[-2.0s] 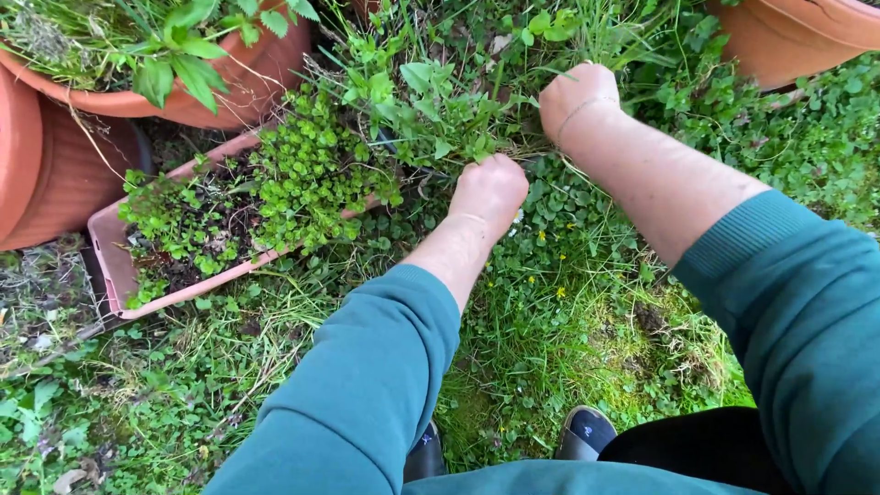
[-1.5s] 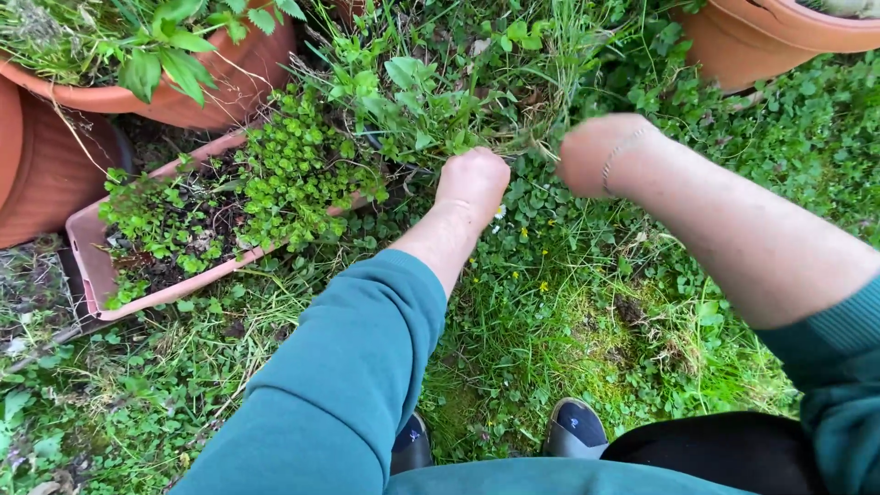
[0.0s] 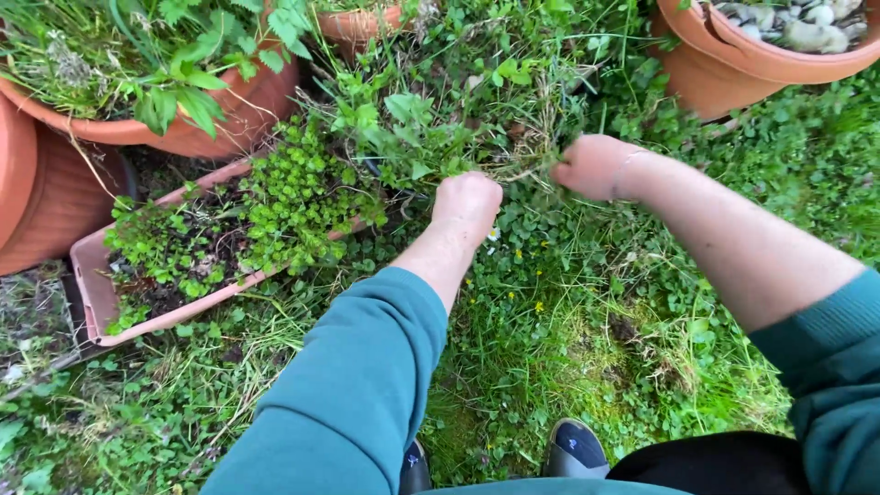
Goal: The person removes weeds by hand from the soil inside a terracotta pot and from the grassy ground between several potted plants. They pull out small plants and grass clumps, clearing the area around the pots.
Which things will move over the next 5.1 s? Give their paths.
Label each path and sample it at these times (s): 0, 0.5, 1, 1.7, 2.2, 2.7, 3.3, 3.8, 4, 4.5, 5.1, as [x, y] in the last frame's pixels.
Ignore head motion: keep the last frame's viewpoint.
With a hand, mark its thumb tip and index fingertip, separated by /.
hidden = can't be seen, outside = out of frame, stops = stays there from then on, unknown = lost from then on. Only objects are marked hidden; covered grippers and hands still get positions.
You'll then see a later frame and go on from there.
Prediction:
broad-leaved weed clump: [426, 138] [426, 138] [426, 138] [426, 138] [426, 138] [426, 138] [426, 138] [426, 138] [426, 138] [426, 138] [430, 105]
left hand: [475, 198]/[481, 203] [473, 215]/[477, 210] [467, 215]/[476, 212] [473, 205]/[479, 210] [473, 203]/[477, 209] [476, 218]/[481, 209] [471, 222]/[475, 216] [462, 206]/[461, 197] [463, 203]/[463, 200] [459, 201]/[459, 203] [432, 251]/[441, 235]
right hand: [549, 180]/[572, 193] [583, 142]/[581, 145] [528, 100]/[552, 105] [553, 129]/[566, 138] [603, 163]/[606, 163] [526, 58]/[534, 50] [563, 79]/[584, 101] [493, 135]/[546, 111] [503, 155]/[526, 153] [528, 165]/[536, 170] [445, 174]/[418, 152]

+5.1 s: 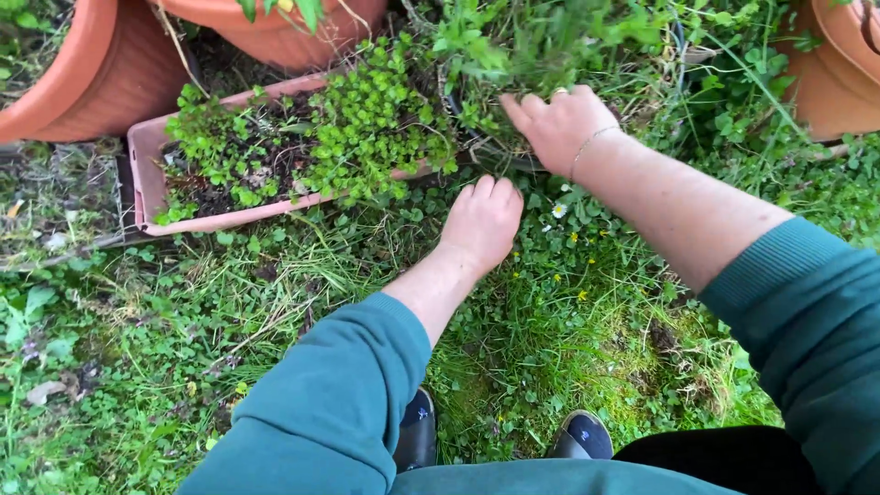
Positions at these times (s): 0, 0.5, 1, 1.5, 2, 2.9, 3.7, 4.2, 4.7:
dry brown leaf: hidden hidden hidden [600, 136] [616, 155] [649, 194] [616, 230] stops
broad-leaved weed clump: [543, 48] [571, 73] [606, 107] [658, 234] hidden hidden hidden hidden hidden
left hand: [497, 211]/[509, 197] [509, 162]/[515, 160] [503, 170]/[509, 162] [500, 169]/[504, 159] [497, 166]/[508, 156] [506, 170]/[508, 167] [494, 159]/[504, 156] [486, 159]/[494, 148] [487, 168]/[494, 163]
right hand: [536, 131]/[510, 101] [549, 143]/[561, 154] [630, 112]/[634, 130] [668, 230]/[727, 244] [581, 124]/[583, 94] [613, 143]/[639, 128] [579, 123]/[583, 145] [636, 196]/[665, 200] [579, 83]/[535, 55]

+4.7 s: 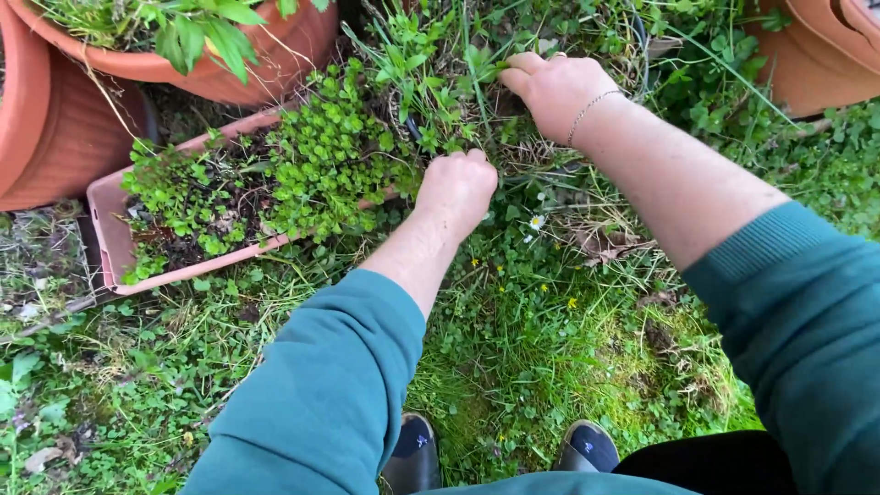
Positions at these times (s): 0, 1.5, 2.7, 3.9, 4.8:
leafy green weed sprig: hidden [531, 49] [496, 35] outside outside
right hand: [547, 100]/[501, 76] [591, 125]/[601, 150] [518, 32]/outside outside outside

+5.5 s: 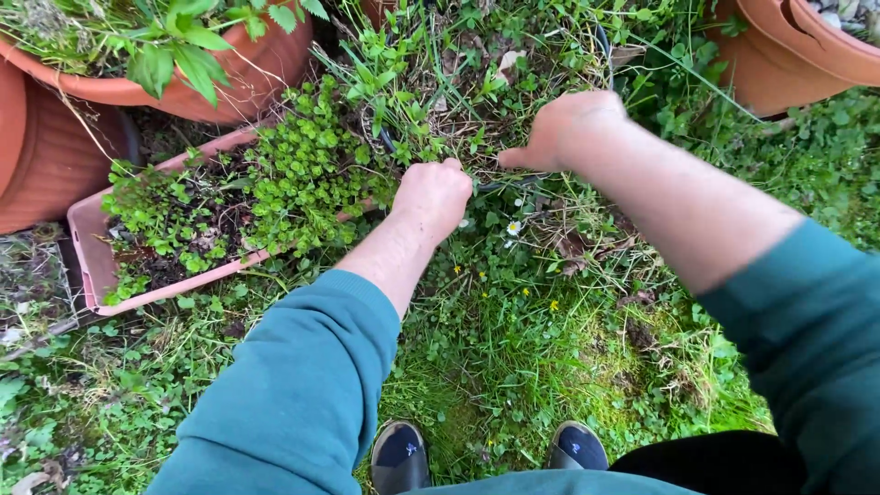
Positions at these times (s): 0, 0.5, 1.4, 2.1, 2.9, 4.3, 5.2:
left hand: [451, 200]/[455, 198] [451, 187]/[453, 193] [438, 194]/[446, 198] [446, 204]/[453, 198] [444, 206]/[453, 201] [423, 201]/[438, 193] [421, 206]/[439, 169]
right hand: [492, 162]/[565, 152] [522, 157]/[538, 168] [476, 149]/[507, 162] [532, 150]/[555, 133] [570, 136]/[582, 143] [495, 152]/[512, 135] [441, 149]/[451, 126]

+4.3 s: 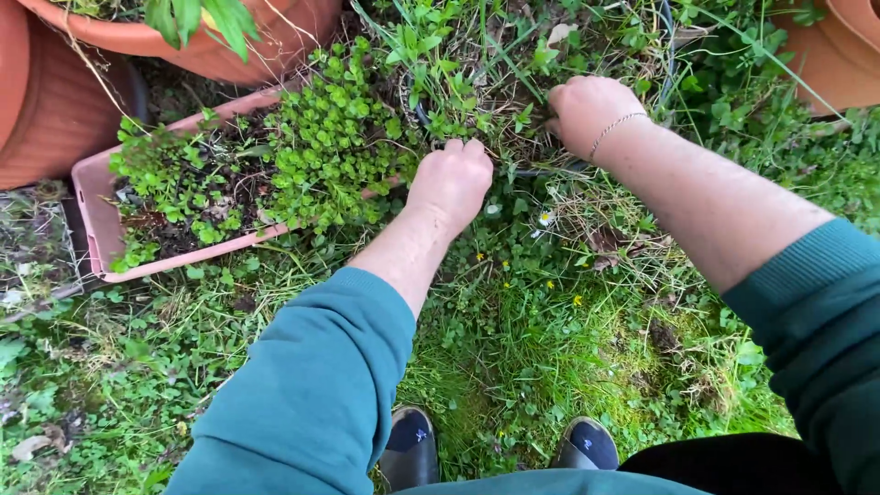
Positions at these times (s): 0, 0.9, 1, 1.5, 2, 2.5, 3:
small narrow-leaved weed: [454, 103] [464, 100] [462, 105] [450, 99] [468, 99] [488, 90] hidden
left hand: [461, 180]/[477, 172] [458, 184]/[481, 147] [461, 183]/[481, 146] [461, 186]/[473, 144] [461, 189]/[475, 146] [461, 190]/[474, 149] [458, 168]/[459, 158]
right hand: [544, 132]/[563, 116] [487, 126]/[498, 101] [496, 128]/[488, 110] [491, 109]/[486, 90] [464, 111]/[468, 96] [473, 99]/[479, 92] [556, 225]/[576, 204]

